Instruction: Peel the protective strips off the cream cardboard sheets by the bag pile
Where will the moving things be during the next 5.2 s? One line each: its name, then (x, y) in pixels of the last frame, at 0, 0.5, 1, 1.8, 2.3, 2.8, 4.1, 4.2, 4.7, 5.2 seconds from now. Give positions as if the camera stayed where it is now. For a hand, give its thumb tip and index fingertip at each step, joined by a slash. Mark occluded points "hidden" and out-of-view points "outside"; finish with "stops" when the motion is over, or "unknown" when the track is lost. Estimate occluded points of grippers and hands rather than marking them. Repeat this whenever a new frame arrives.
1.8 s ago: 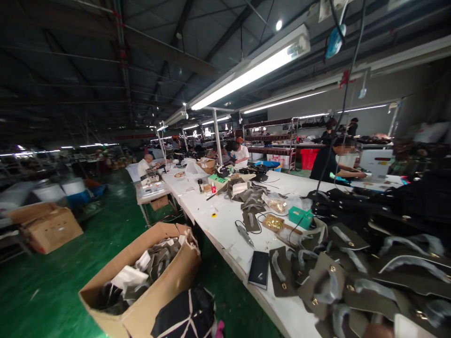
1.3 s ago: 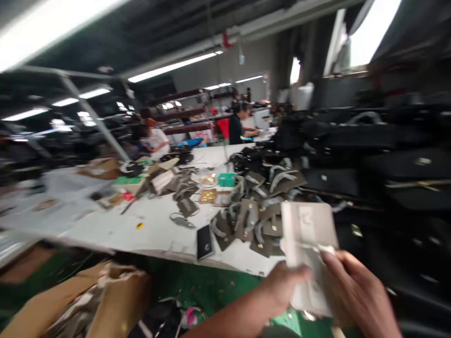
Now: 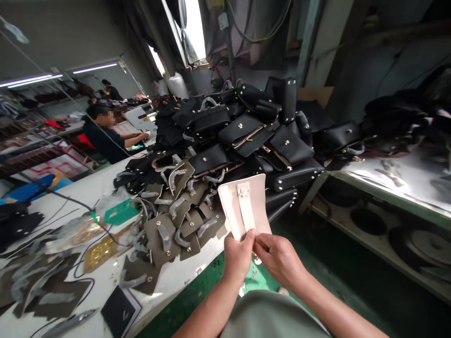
cream and olive bag panel: (245, 208) (311, 199) outside hidden hidden hidden hidden hidden hidden hidden
tape strip with tan backing: hidden (337, 260) (419, 288) (292, 216) (240, 241) (217, 247) (249, 241) (240, 236) (226, 237) (206, 237)
left hand: (255, 228)/(251, 223) (323, 224)/(314, 222) outside (303, 221)/(304, 226) (237, 242)/(240, 231) (218, 236)/(217, 244) (217, 228)/(204, 208) (228, 239)/(219, 211) (222, 239)/(231, 242) (185, 239)/(186, 235)
right hand: (253, 241)/(269, 255) (333, 279)/(355, 301) (445, 285)/(442, 311) (297, 220)/(298, 227) (234, 224)/(236, 236) (222, 248)/(227, 224) (250, 238)/(253, 250) (250, 233)/(253, 248) (229, 239)/(229, 224) (200, 238)/(206, 239)

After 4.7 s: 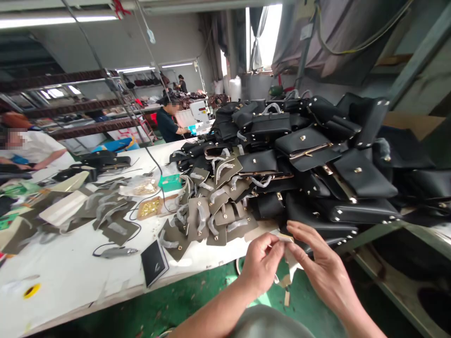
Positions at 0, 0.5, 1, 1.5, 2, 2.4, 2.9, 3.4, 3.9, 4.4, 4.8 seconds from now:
cream and olive bag panel: (198, 218) (198, 218) (197, 219) (215, 258) (267, 268) (279, 258) (280, 267) (270, 250) (261, 224) (264, 211) (274, 209)
tape strip with tan backing: (285, 242) (257, 233) (233, 240) (229, 225) (275, 227) (281, 244) (289, 266) (298, 291) (278, 275) (280, 271) (316, 284)
left hand: (284, 243)/(289, 250) (232, 226)/(231, 224) (195, 213)/(194, 204) (214, 225)/(222, 224) (265, 244)/(272, 231) (287, 232)/(287, 225) (283, 218)/(278, 218) (265, 214)/(265, 212) (268, 246)/(270, 245) (271, 238)/(275, 241) (291, 240)/(290, 234)
right hand: (290, 247)/(288, 231) (252, 232)/(253, 236) (231, 234)/(233, 243) (229, 224)/(235, 238) (271, 225)/(278, 242) (291, 228)/(295, 247) (279, 244)/(288, 262) (288, 253)/(288, 267) (280, 239)/(284, 256) (272, 242)/(283, 264) (291, 250)/(301, 272)

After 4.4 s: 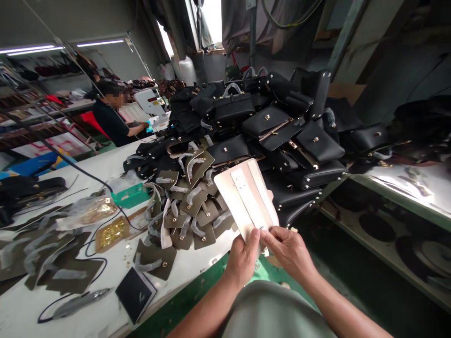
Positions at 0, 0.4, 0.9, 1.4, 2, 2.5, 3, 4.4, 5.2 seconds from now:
cream and olive bag panel: (246, 202) (264, 196) (300, 205) hidden hidden hidden hidden hidden hidden
cream and olive bag panel: hidden hidden hidden hidden (164, 225) (164, 225) (164, 221) (266, 233) (267, 232)
tape strip with tan backing: (273, 259) (307, 258) (346, 257) (417, 284) (341, 232) (269, 235) (234, 251) (322, 258) (298, 267)
left hand: (259, 229)/(263, 230) (278, 226)/(275, 219) (296, 227)/(295, 232) outside (354, 237)/(348, 242) (234, 232)/(229, 224) (164, 219)/(161, 219) (285, 210)/(280, 202) unknown
right hand: (261, 233)/(275, 250) (280, 236)/(293, 253) (328, 263)/(328, 273) (425, 282)/(417, 298) (341, 230)/(334, 231) (266, 232)/(268, 239) (229, 244)/(240, 261) (289, 212)/(289, 226) (291, 233)/(294, 245)

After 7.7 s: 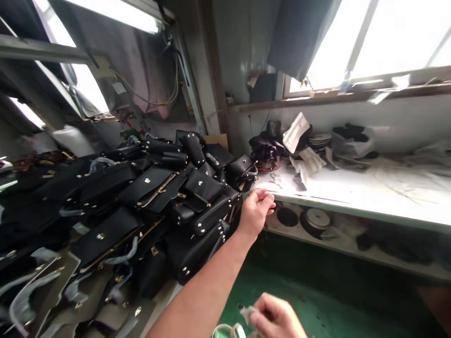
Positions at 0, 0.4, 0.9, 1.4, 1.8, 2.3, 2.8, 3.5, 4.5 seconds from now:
tape strip with tan backing: hidden (214, 300) outside outside outside outside outside outside outside
left hand: (271, 193)/(266, 189) (212, 317)/(216, 302) outside outside outside outside outside outside/(110, 335) (90, 332)/(105, 325)

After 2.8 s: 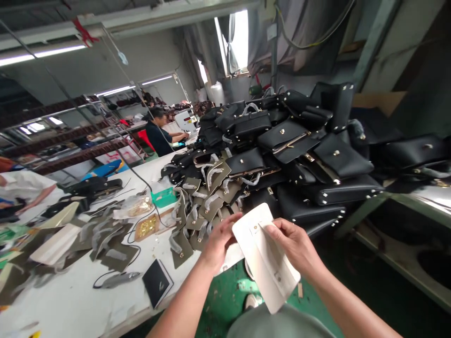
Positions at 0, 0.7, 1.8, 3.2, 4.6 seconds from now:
cream and olive bag panel: (266, 256) (272, 249) (257, 226) (278, 209) hidden
tape strip with tan backing: (265, 228) (297, 224) (275, 238) hidden outside
left hand: (233, 219)/(242, 214) (264, 219)/(269, 217) (258, 207)/(257, 209) (291, 233)/(288, 223) outside
right hand: (268, 226)/(272, 238) (293, 228)/(294, 233) (254, 249)/(255, 258) (289, 238)/(297, 257) outside

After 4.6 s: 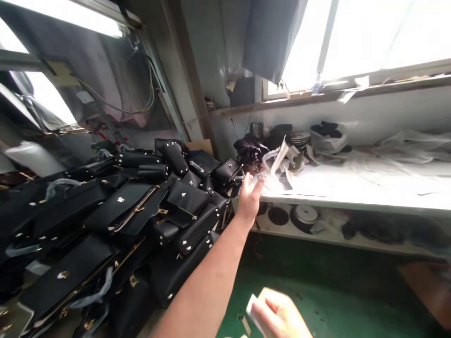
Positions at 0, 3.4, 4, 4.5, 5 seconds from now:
tape strip with tan backing: (252, 307) outside outside outside outside
left hand: (263, 180)/(253, 174) outside outside unknown
right hand: (251, 295)/(267, 318) outside outside outside outside

